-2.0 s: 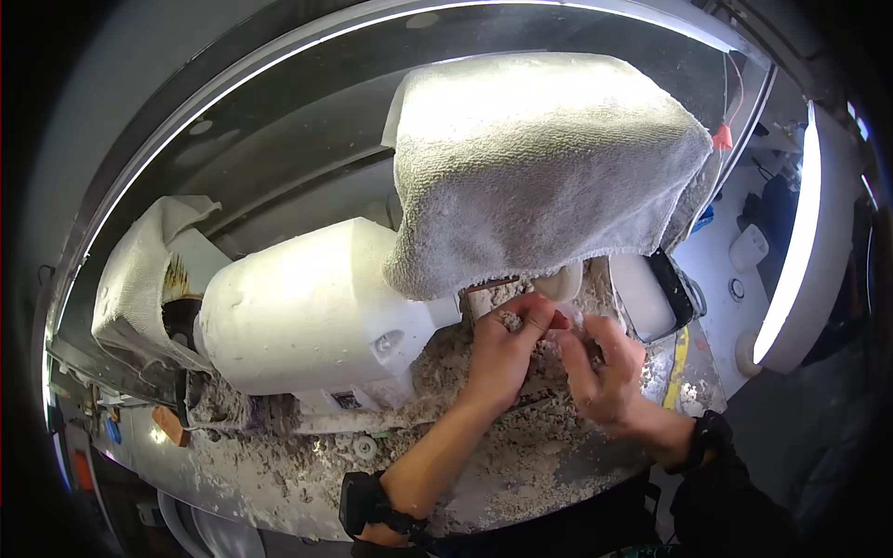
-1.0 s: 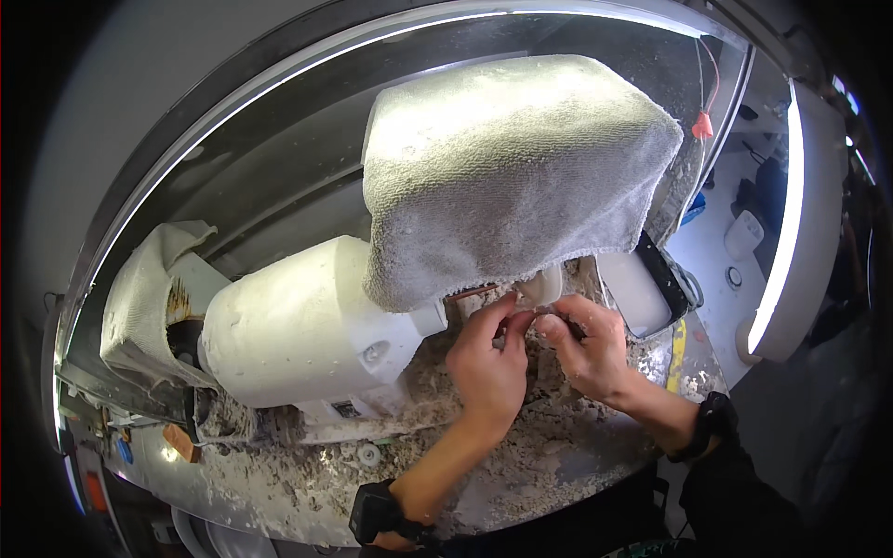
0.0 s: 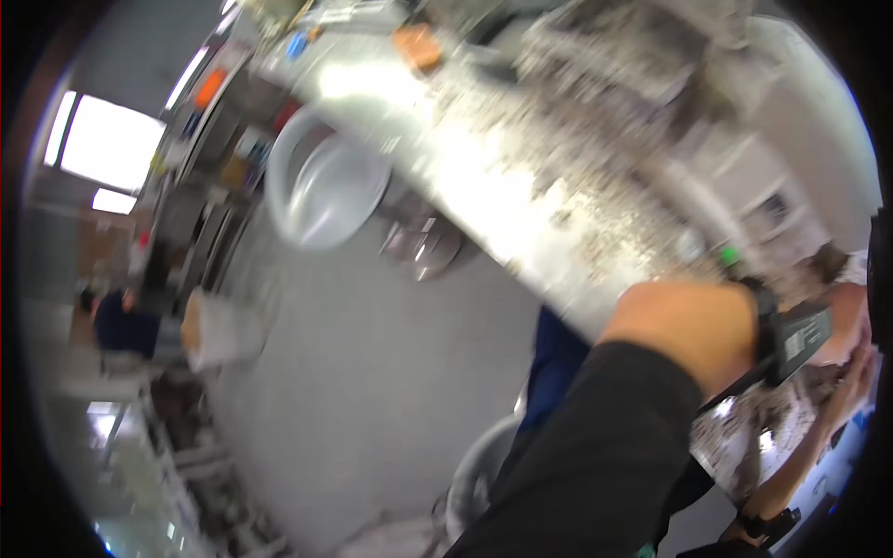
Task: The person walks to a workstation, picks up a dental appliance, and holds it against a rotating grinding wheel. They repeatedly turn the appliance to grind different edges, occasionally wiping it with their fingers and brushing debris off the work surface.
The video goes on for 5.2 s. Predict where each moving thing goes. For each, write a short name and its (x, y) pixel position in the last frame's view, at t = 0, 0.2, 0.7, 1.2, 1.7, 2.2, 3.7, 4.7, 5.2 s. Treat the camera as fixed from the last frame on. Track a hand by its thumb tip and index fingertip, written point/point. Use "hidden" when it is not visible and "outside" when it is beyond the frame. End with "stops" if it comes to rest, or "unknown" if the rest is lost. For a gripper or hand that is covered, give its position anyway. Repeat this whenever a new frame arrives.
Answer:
translucent pink dental appliance: (847, 331) (846, 330) (844, 327) (844, 345) (849, 321) (850, 320) (850, 323) (843, 313) (843, 300)
left hand: (857, 318)/(855, 313) (854, 312)/(853, 307) (844, 317)/(844, 291) (840, 328)/(841, 301) (843, 311)/(847, 288) (844, 308)/(848, 294) (845, 312)/(846, 293) (842, 318)/(841, 302) (841, 301)/(839, 280)
right hand: (866, 347)/(867, 338) (852, 330)/(856, 317) (840, 338)/(848, 338) (834, 350)/(849, 353) (844, 338)/(855, 335) (846, 331)/(854, 330) (846, 347)/(856, 332) (846, 328)/(841, 329) (849, 321)/(841, 320)

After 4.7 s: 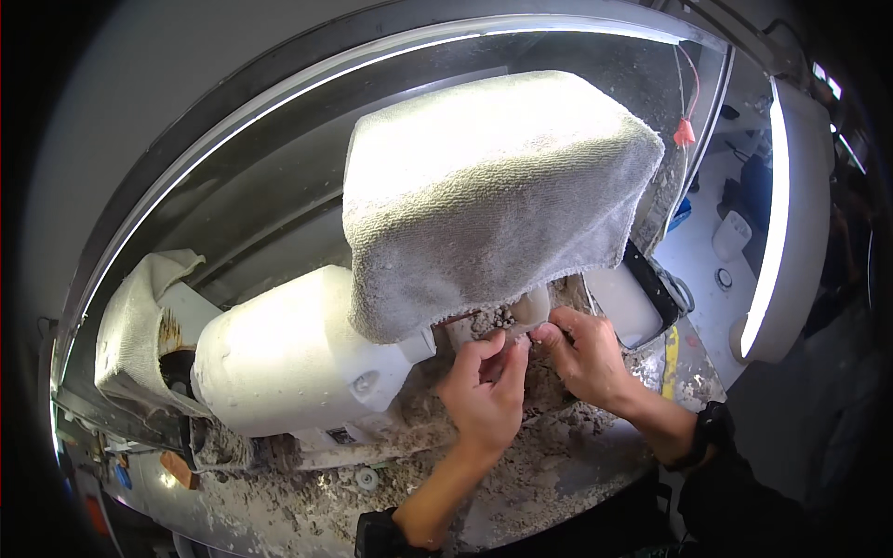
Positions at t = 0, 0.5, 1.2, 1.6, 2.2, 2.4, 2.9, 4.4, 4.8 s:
translucent pink dental appliance: (519, 332) (505, 331) (513, 341) (513, 332) (540, 336) (516, 333) (528, 332) (517, 329) (526, 329)
left hand: (519, 344)/(503, 338) (501, 340)/(485, 324) (500, 346)/(500, 337) (503, 338)/(494, 322) (523, 343)/(507, 325) (504, 335)/(493, 328) (510, 330)/(500, 317) (514, 336)/(505, 335) (517, 331)/(511, 316)
right hand: (538, 330)/(542, 327) (528, 332)/(527, 332) (521, 342)/(521, 335) (527, 340)/(526, 330) (549, 347)/(542, 333) (528, 343)/(521, 344) (534, 337)/(527, 339) (531, 327)/(529, 343) (534, 334)/(536, 351)

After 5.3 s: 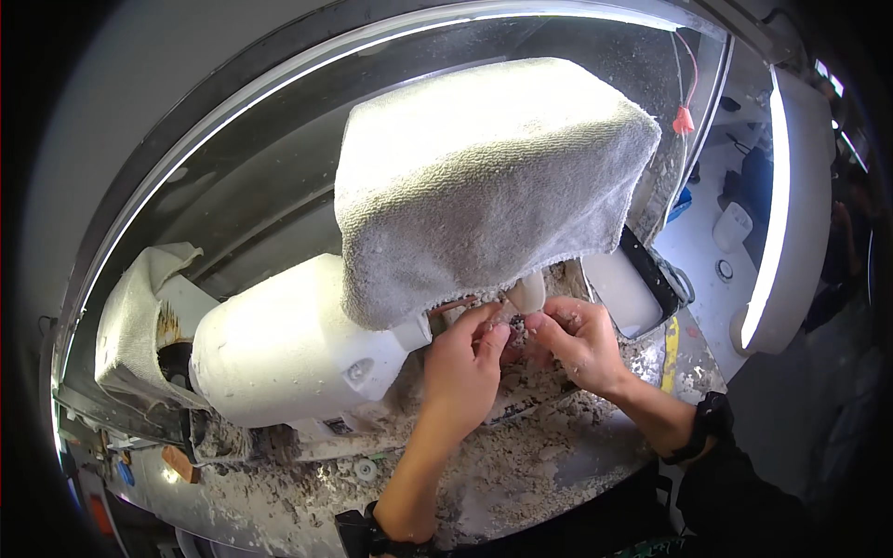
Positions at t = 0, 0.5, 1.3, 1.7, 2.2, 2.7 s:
translucent pink dental appliance: (516, 322) (531, 319) (542, 327) (541, 330) (540, 333) (535, 328)
left hand: (501, 323)/(498, 313) (508, 311)/(516, 308) (517, 315)/(525, 309) (522, 317)/(534, 318) (521, 320)/(535, 321) (512, 312)/(523, 312)
right hand: (531, 319)/(521, 324) (533, 322)/(529, 312) (531, 342)/(550, 330) (528, 350)/(551, 345) (531, 352)/(551, 351) (523, 338)/(538, 330)

